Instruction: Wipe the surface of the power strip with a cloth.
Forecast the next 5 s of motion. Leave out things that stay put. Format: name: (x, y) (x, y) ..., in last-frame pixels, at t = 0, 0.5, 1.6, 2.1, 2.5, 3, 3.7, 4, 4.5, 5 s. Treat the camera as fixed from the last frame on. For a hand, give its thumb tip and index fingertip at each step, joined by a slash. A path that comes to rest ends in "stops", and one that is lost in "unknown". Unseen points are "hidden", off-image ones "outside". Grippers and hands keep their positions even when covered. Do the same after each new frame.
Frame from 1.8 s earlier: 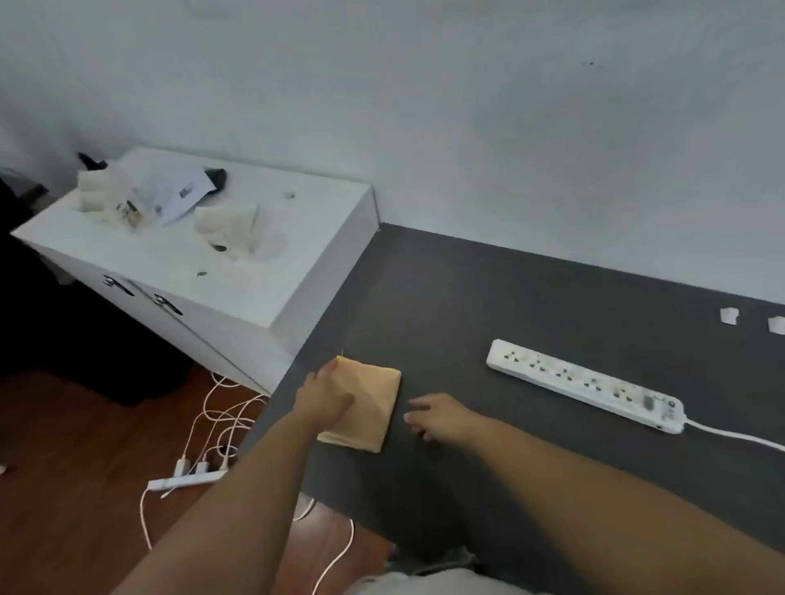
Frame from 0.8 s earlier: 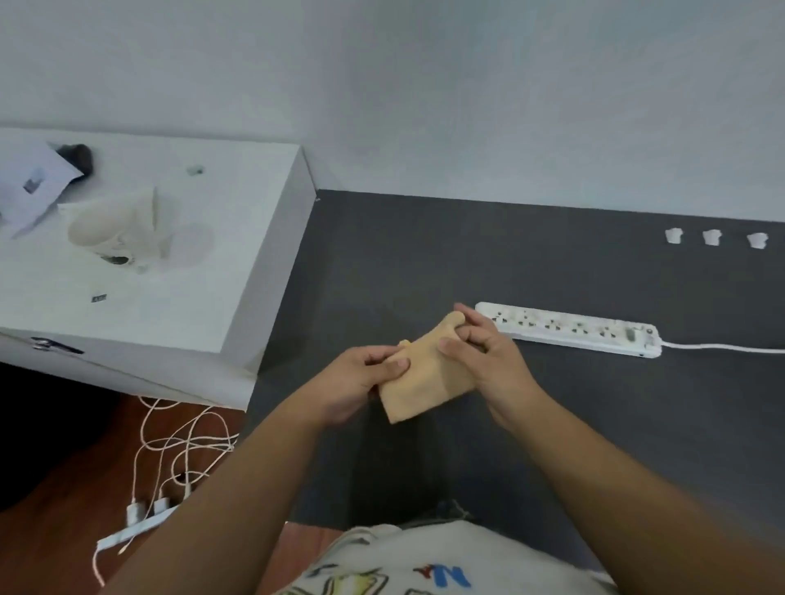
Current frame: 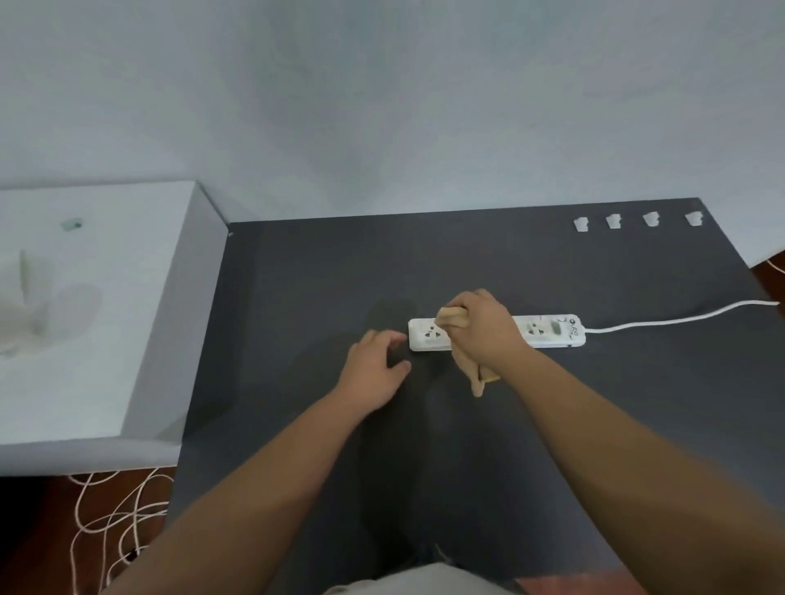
yellow cloth: (467, 353) (437, 353) (474, 343) (460, 346) (477, 341) (481, 353) (511, 344) (494, 367) (485, 351) (446, 365)
left hand: (408, 363)/(405, 337) (418, 351)/(411, 315) (423, 347)/(425, 308) stops
right hand: (447, 320)/(446, 310) (423, 324)/(416, 316) (470, 314)/(463, 300) (451, 318)/(444, 306) (477, 318)/(467, 303) (479, 335)/(469, 321) (517, 325)/(509, 309) (493, 350)/(479, 333) (486, 329)/(476, 315) (446, 350)/(430, 334)

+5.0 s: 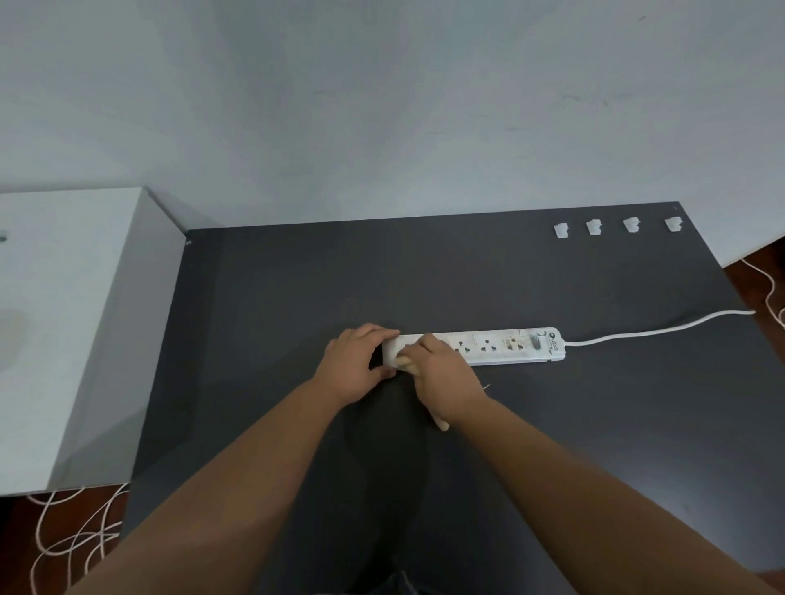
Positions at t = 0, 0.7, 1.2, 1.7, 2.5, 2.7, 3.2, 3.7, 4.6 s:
yellow cloth: (421, 386) (420, 384) (424, 404) (509, 372) (547, 355) (533, 377) (557, 369) (570, 352) (577, 371)
left hand: (395, 369)/(397, 329) (393, 370)/(397, 330) (391, 370)/(399, 328) (436, 360)/(451, 323) (457, 357)/(460, 324) stops
right hand: (421, 371)/(403, 352) (418, 366)/(405, 350) (418, 390)/(398, 373) (515, 350)/(508, 332) (545, 335)/(533, 317) (527, 361)/(506, 352) (554, 356)/(535, 342) (569, 330)/(552, 317) (576, 345)/(565, 327)

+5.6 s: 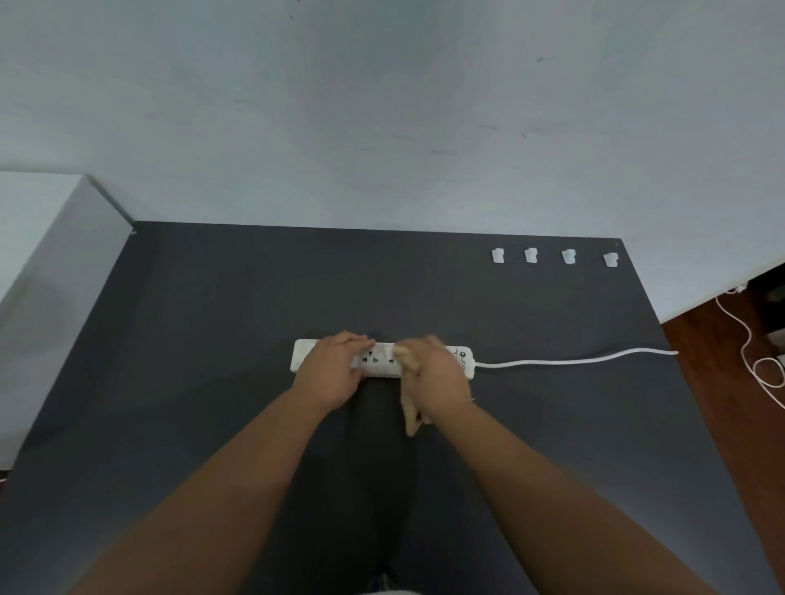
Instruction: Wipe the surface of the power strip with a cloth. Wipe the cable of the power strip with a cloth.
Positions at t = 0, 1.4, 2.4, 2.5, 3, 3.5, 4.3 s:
yellow cloth: (408, 390) (354, 388) (492, 395) (487, 397) (487, 394) (512, 395) (616, 388)
white power strip cable: (579, 361) (579, 361) (577, 360) (577, 360) (574, 360) (564, 360) (539, 365)
left hand: (363, 370)/(372, 337) (301, 373)/(307, 331) (467, 377)/(473, 342) (467, 374)/(475, 342) (465, 368)/(470, 342) (461, 374)/(480, 356) (458, 375)/(478, 358)
right hand: (408, 372)/(399, 352) (351, 366)/(342, 351) (490, 361)/(490, 363) (487, 365)/(485, 365) (490, 370)/(488, 368) (519, 373)/(517, 367) (625, 370)/(623, 363)

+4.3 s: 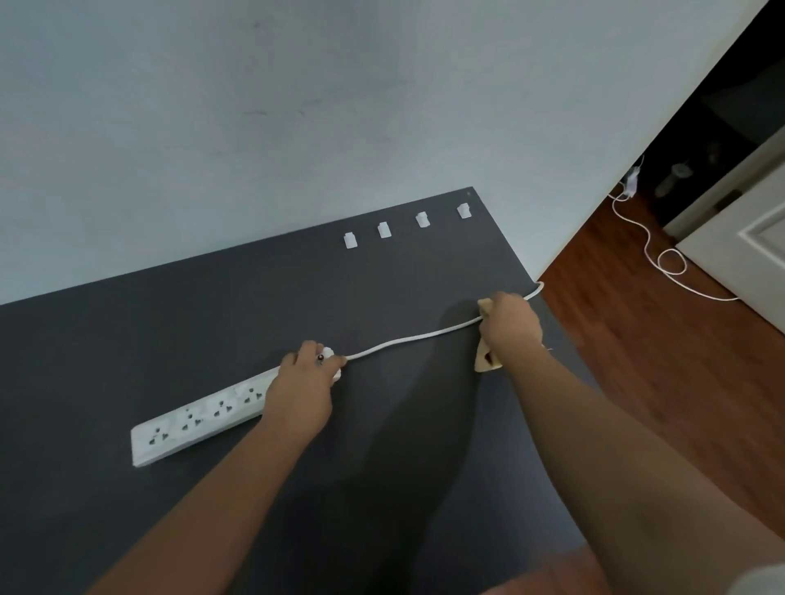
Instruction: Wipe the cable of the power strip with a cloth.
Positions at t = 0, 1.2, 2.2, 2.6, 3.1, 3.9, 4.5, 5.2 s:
yellow cloth: (487, 340) (380, 385) (369, 398) (305, 444) (175, 510) outside outside outside
white power strip cable: (443, 331) (448, 325) (460, 304) stops
left hand: (321, 383)/(341, 357) (321, 383)/(337, 356) (370, 421)/(352, 388) (257, 453)/(275, 438) (79, 534)/(135, 491) outside outside outside
right hand: (489, 320)/(488, 313) (382, 363)/(381, 344) (388, 353)/(358, 348) (315, 407)/(295, 407) (178, 467)/(162, 435) outside outside (74, 578)/(73, 513)

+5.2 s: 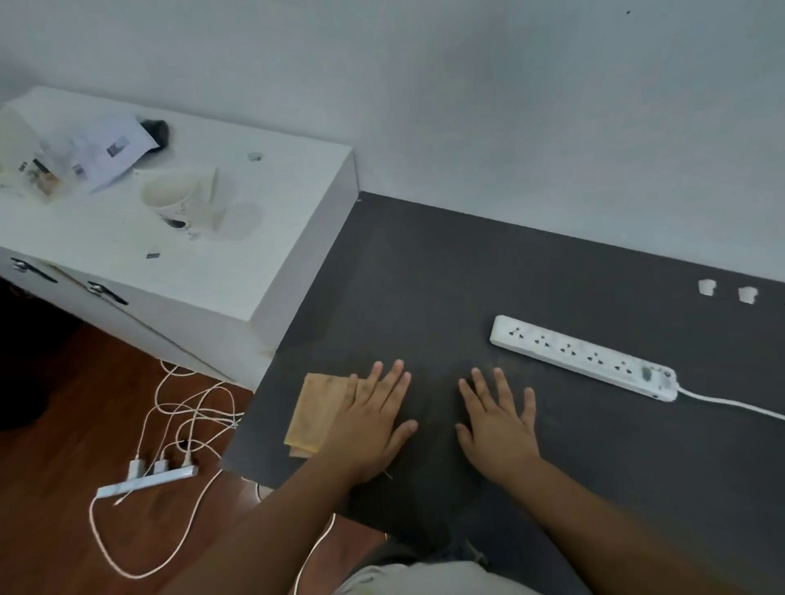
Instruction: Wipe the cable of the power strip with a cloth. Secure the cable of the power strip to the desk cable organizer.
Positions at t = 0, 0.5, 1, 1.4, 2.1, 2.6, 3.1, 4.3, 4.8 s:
white power strip: (583, 357) (583, 357) (581, 357) (574, 353) (567, 298) (531, 256) (534, 252) (525, 257) (525, 257)
white power strip cable: (734, 402) (734, 402) (723, 418) (721, 425) (726, 389) (708, 339) (696, 347) (692, 349) (687, 348)
left hand: (413, 418)/(405, 369) (585, 407)/(580, 361) (620, 378)/(634, 343) (614, 373)/(629, 338) (614, 314)/(627, 280) (578, 265)/(587, 236) (642, 272)/(645, 252) (715, 279)/(707, 283) (712, 279)/(699, 283)
right hand: (458, 415)/(464, 371) (673, 435)/(669, 401) (776, 418)/(764, 400) (772, 414)/(767, 407) (778, 369)/(777, 372) (769, 304)/(761, 311) (752, 301)/(740, 298) (759, 299)/(742, 294) (759, 295)/(742, 289)

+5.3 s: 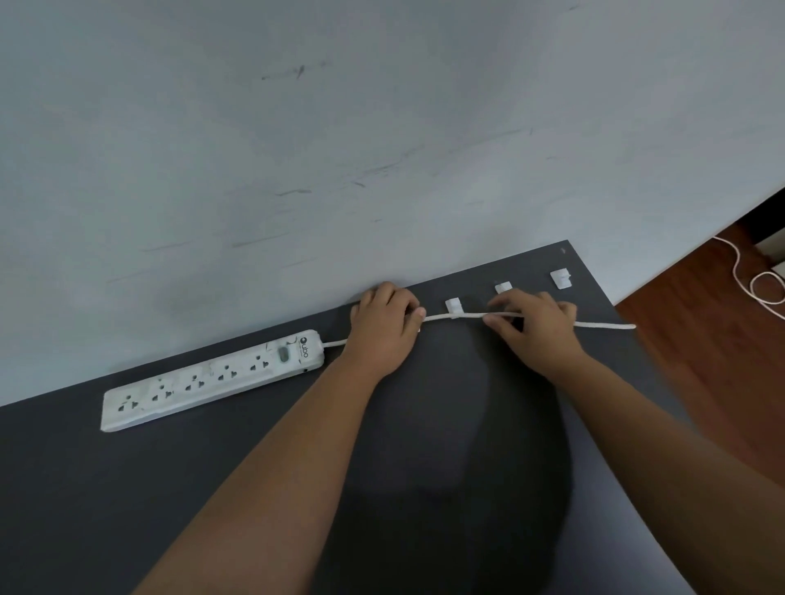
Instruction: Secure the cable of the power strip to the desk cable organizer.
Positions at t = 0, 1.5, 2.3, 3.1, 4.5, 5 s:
white power strip cable: (478, 315) (479, 313) (479, 303) (484, 300) (498, 289) (489, 295)
left hand: (418, 308)/(415, 311) (456, 296)/(461, 294) (451, 300)/(447, 306) (458, 303)/(453, 305) (497, 286)/(501, 284) (571, 272)/(561, 280)
right hand: (487, 313)/(490, 307) (491, 314)/(491, 317) (488, 304)/(489, 306) (533, 308)/(537, 289) (584, 290)/(577, 282) (603, 293)/(597, 283)

